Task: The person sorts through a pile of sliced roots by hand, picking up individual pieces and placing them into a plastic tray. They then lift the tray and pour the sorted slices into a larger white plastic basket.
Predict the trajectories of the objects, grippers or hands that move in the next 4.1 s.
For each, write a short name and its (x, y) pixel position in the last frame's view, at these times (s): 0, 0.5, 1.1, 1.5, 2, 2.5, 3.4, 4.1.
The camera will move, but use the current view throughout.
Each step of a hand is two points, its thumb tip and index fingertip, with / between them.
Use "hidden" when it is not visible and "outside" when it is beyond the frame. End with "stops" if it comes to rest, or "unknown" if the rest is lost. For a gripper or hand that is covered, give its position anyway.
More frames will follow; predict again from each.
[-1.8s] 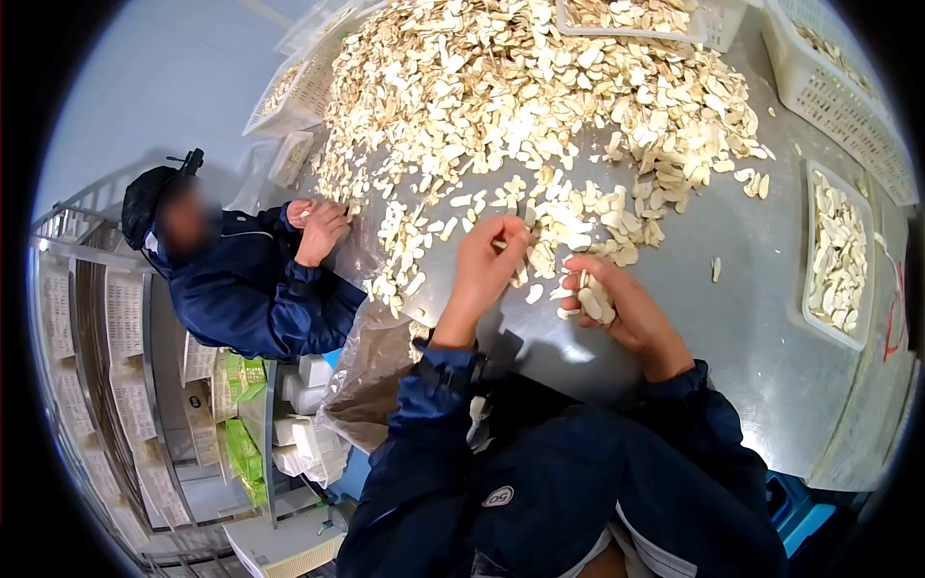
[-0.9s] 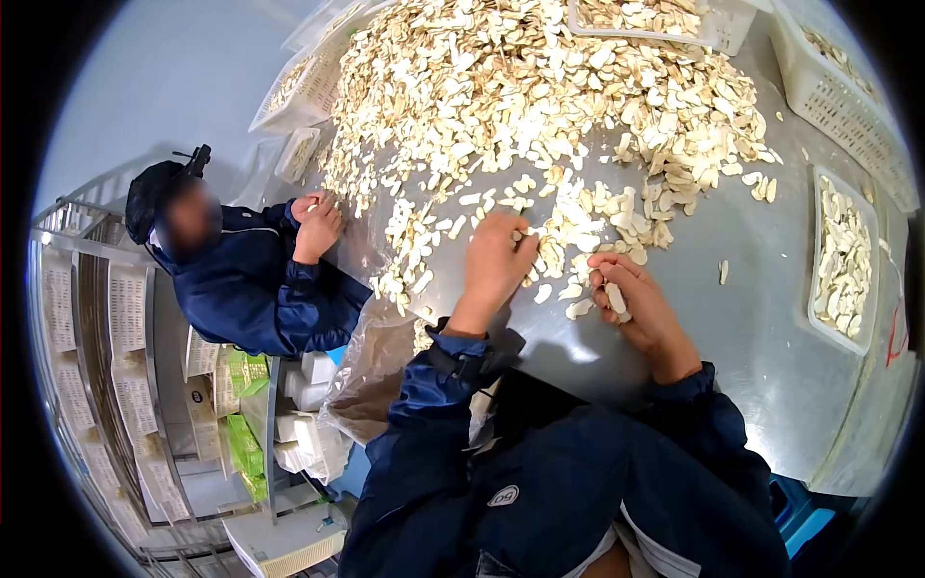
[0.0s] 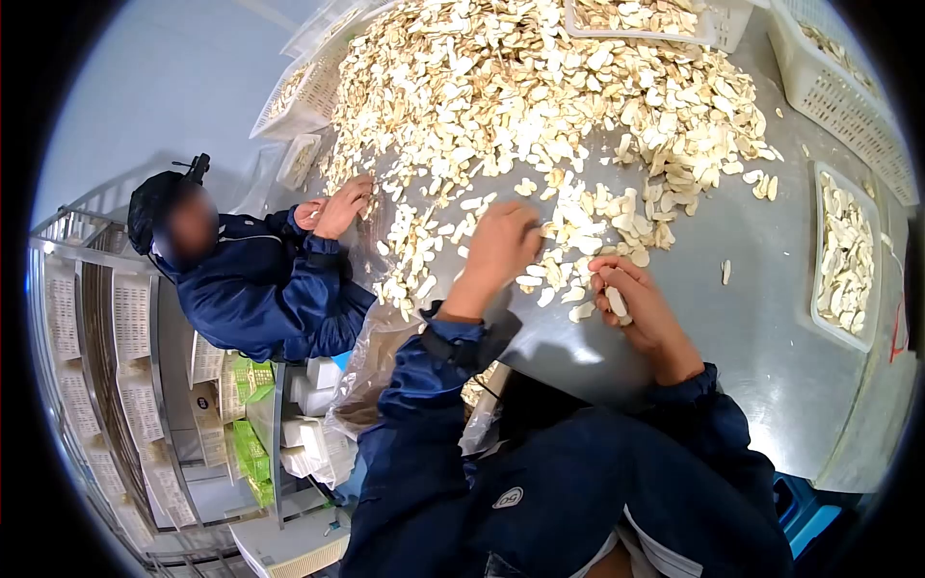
left hand: (537, 231)/(534, 219) (527, 237)/(525, 230) (549, 240)/(555, 221) (531, 228)/(535, 211) (571, 233)/(572, 229) (559, 197)/(565, 188) (502, 211)/(506, 209) (509, 227)/(501, 217)
right hand: (602, 272)/(591, 268) (606, 272)/(595, 268) (607, 273)/(597, 266) (610, 269)/(600, 265) (617, 261)/(602, 259) (622, 261)/(607, 255) stops

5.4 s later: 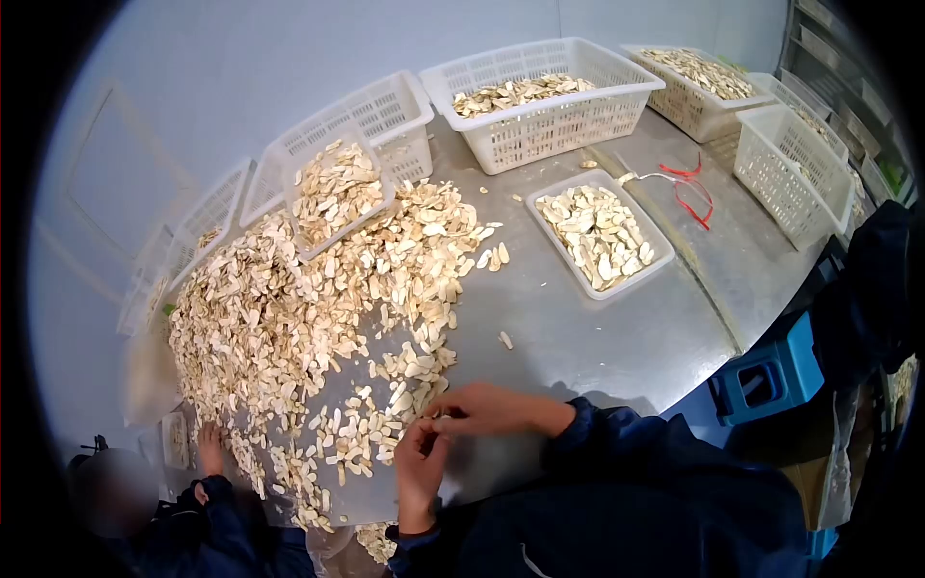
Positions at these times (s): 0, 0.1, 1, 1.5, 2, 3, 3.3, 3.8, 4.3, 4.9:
left hand: (445, 435)/(438, 423) (442, 439)/(435, 427) (430, 484)/(427, 477) (403, 471)/(405, 472) (404, 472)/(406, 471) (412, 485)/(406, 481) (405, 493)/(408, 484) (363, 490)/(366, 485) (372, 487)/(372, 482) (373, 490)/(372, 476)
right hand: (437, 422)/(432, 411) (430, 433)/(435, 424) (422, 365)/(416, 360) (590, 203)/(589, 199) (592, 218)/(590, 216) (374, 412)/(373, 405) (370, 423)/(361, 419) (353, 432)/(348, 430) (356, 424)/(363, 419) (375, 426)/(367, 423)

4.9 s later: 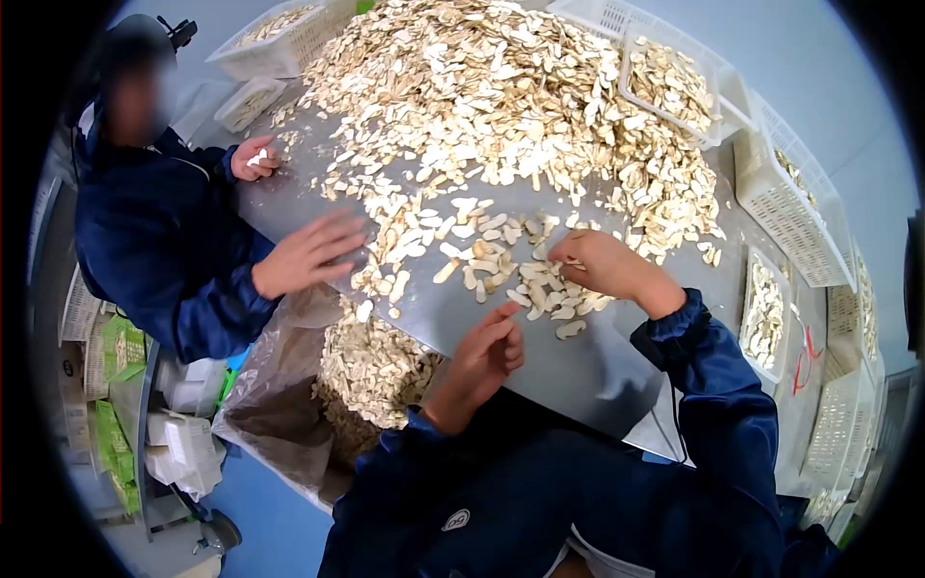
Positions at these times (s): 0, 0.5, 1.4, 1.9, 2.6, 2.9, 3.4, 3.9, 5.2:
left hand: (505, 324)/(517, 310) (486, 315)/(491, 302) (500, 325)/(509, 315) (500, 327)/(510, 314) (502, 326)/(513, 313) (504, 328)/(516, 317) (550, 356)/(565, 351) (565, 363)/(587, 352) (580, 320)/(593, 314)
right hand: (564, 271)/(556, 260) (530, 276)/(519, 263) (543, 296)/(533, 271) (561, 275)/(559, 271) (569, 268)/(558, 258) (615, 283)/(619, 284) (604, 303)/(594, 290) (588, 304)/(579, 289) (590, 271)/(593, 278)

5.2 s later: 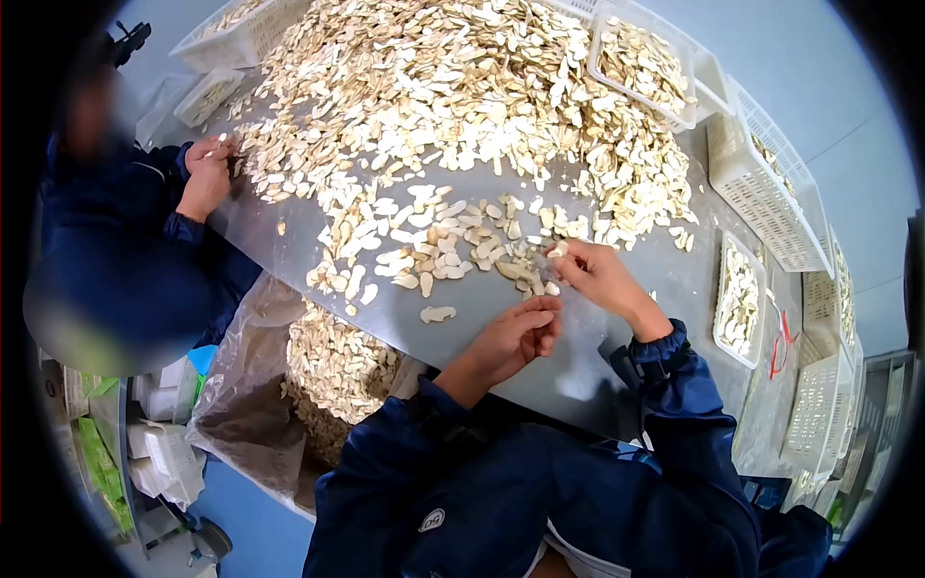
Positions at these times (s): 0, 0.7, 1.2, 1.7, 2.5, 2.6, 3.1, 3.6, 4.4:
handful of pale root slices: (558, 250) (545, 306) (551, 304) (536, 322) (531, 327) (530, 326) (530, 310) (535, 310) (538, 321)
white oval root slice: hidden hidden hidden (597, 289) (578, 295) (578, 295) hidden hidden hidden
broad white root slice: hidden hidden hidden hidden (589, 254) (588, 253) (569, 288) (541, 304) hidden
left hand: (546, 313)/(559, 306) (535, 299)/(552, 293) (542, 298)/(555, 292) (537, 294)/(557, 300) (542, 303)/(561, 297) (541, 302)/(560, 295) (547, 302)/(559, 290) (538, 303)/(550, 297) (542, 308)/(558, 294)
right hand: (555, 260)/(559, 267) (558, 303)/(557, 314) (560, 321)/(562, 307) (603, 285)/(588, 280) (596, 267)/(600, 253) (596, 266)/(601, 255) (584, 283)/(579, 294) (585, 302)/(587, 304) (580, 275)/(589, 274)

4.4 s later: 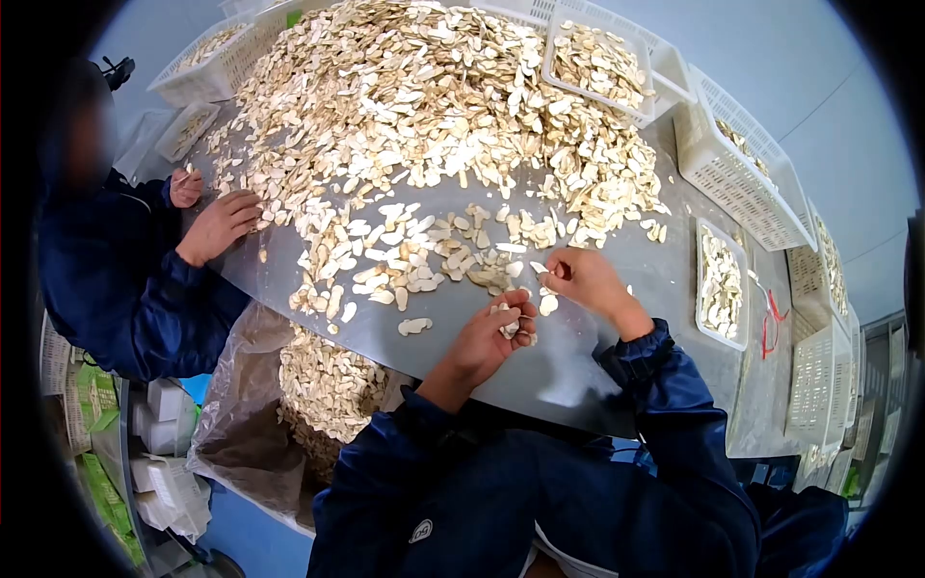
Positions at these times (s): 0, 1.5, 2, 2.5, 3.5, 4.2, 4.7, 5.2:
handful of pale root slices: (510, 324) (507, 327) (500, 327) (501, 329) (503, 329) (487, 312) stops
long cream root slice: hidden hidden hidden hidden hidden (524, 280) (520, 295) (528, 304)
right hand: (549, 275)/(558, 274) (571, 282)/(565, 269) (558, 309)/(562, 302) (540, 237)/(538, 218) (527, 235)/(523, 225) (527, 273)/(515, 266) (526, 299)/(517, 288) (539, 300)/(522, 291)

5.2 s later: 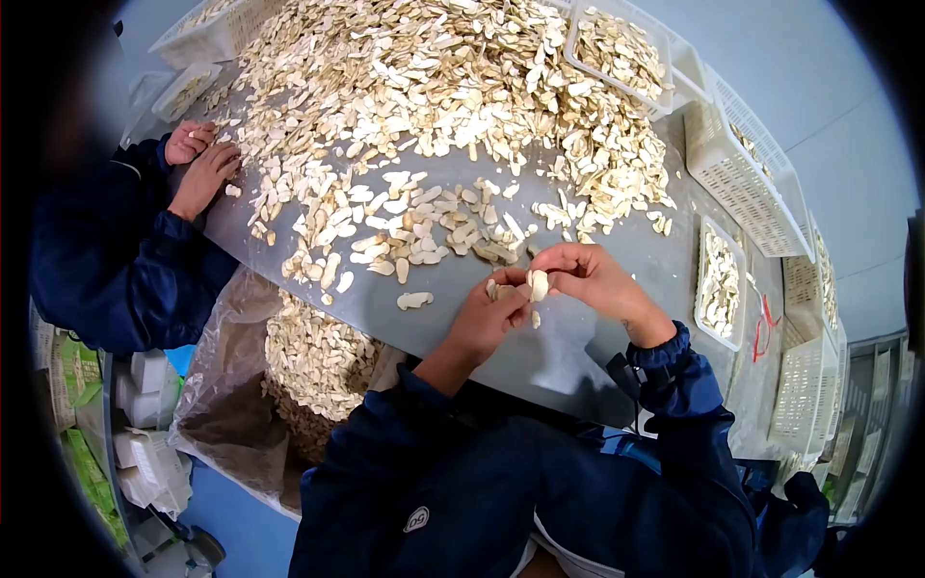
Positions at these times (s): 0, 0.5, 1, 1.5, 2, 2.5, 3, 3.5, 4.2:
handful of pale root slices: (496, 292) (487, 305) (507, 322) (514, 318) (521, 314) (524, 334) (519, 333) (514, 327) (514, 327)
tapered white root slice: hidden hidden hidden hidden hidden hidden hidden (542, 228) (557, 239)
left hand: (525, 287)/(531, 280) (489, 275)/(502, 269) (523, 291)/(530, 296) (528, 296)/(539, 293) (531, 298)/(542, 300) (539, 331)/(550, 328) (532, 298)/(551, 315) (528, 293)/(546, 305) (529, 295)/(544, 303)
right hand: (549, 281)/(533, 270) (563, 245)/(552, 238) (556, 280)/(560, 271) (562, 254)/(563, 243) (546, 260)/(537, 251) (545, 258)/(540, 251) (566, 220)/(566, 201) (548, 231)/(546, 221) (564, 243)/(545, 226)

